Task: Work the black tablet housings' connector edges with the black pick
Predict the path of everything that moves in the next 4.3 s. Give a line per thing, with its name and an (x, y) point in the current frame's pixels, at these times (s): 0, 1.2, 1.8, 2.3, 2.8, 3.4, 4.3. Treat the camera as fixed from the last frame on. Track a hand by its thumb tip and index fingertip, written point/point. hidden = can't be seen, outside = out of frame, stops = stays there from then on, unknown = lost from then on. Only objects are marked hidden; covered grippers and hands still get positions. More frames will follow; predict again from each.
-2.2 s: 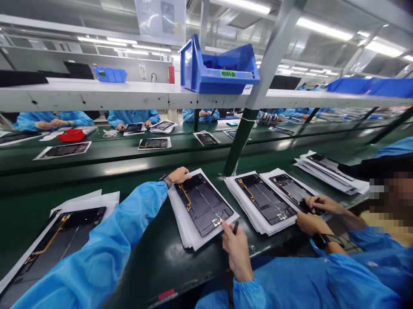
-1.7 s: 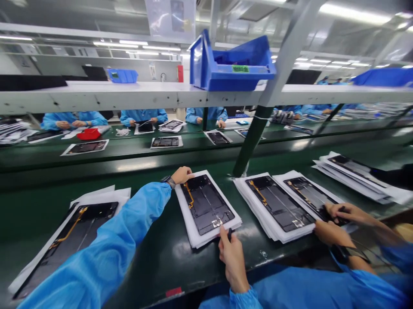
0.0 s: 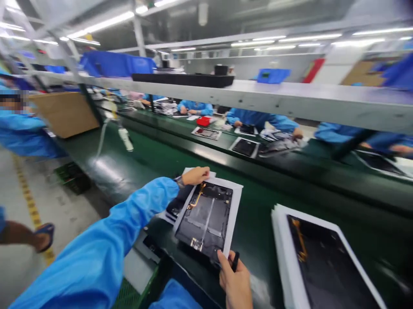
black tablet housing with white foam sheet: (206, 219) (286, 295) (273, 279) (263, 265) (254, 263) (250, 263) (255, 265)
black pick: (235, 262) outside outside outside outside outside outside
left hand: (213, 181)/(212, 176) (243, 226)/(240, 222) (239, 216)/(237, 210) outside/(255, 302) outside/(252, 307) outside/(251, 308) outside
right hand: (219, 250)/(219, 257) outside outside outside outside outside outside

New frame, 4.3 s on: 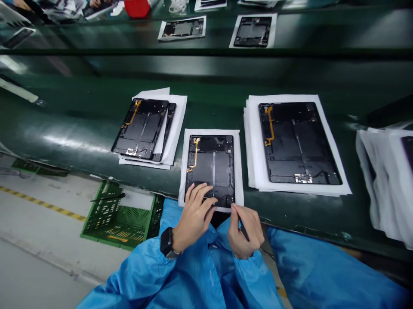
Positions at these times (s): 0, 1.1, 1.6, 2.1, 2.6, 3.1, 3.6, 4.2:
black pick: (242, 226) (247, 223) (242, 220) (242, 220) (240, 203) (242, 211) (239, 218) (241, 224)
left hand: (212, 206)/(218, 203) (212, 198)/(206, 180) stops
right hand: (232, 212)/(231, 207) (233, 209)/(230, 206) (229, 210)/(226, 208) (228, 210)/(223, 208) (226, 198)/(223, 202) (228, 203)/(226, 206) (225, 209)/(220, 207) (227, 214)/(222, 208)

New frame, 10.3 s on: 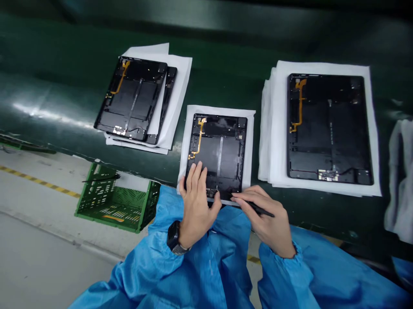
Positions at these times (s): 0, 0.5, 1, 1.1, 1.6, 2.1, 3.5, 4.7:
black pick: (257, 209) (259, 207) (263, 208) (262, 208) (259, 207) (267, 203) (267, 208) (267, 209)
right hand: (238, 199)/(231, 197) (239, 201)/(231, 195) (242, 200)/(233, 196) (240, 201)/(232, 196) (237, 201)/(228, 196) (247, 197)/(239, 193) (247, 200)/(241, 196) (247, 200)/(240, 197)

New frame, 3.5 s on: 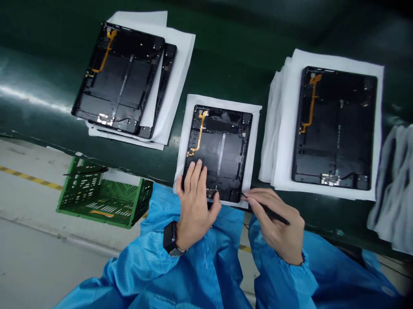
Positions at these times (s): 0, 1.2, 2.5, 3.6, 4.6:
black pick: (270, 212) (270, 213) (267, 213) (272, 217) (227, 197)
right hand: (249, 202)/(243, 198) (248, 202)/(243, 200) (244, 202)/(238, 199) (247, 208)/(241, 200) (214, 190)/(206, 197)

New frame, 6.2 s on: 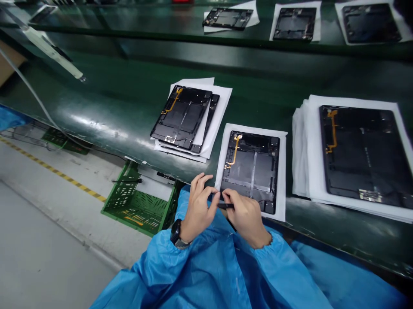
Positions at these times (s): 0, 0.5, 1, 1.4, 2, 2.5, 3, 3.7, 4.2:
black pick: (225, 205) (225, 206) (223, 196) (224, 191) (226, 187) (227, 187) (253, 188) (240, 198) (240, 198)
left hand: (216, 194)/(220, 194) (217, 191)/(220, 193) (210, 188)/(214, 187) (213, 192)/(216, 187) (217, 189)/(218, 182) (218, 189)/(217, 181) (216, 192)/(217, 181) (224, 201)/(223, 180) (224, 201)/(222, 181)
right hand: (228, 195)/(223, 196) (226, 196)/(222, 196) (228, 196)/(224, 197) (223, 194)/(225, 197) (223, 193)/(228, 195) (223, 192)/(230, 196) (241, 186)/(238, 195) (226, 193)/(230, 197) (225, 193)/(230, 197)

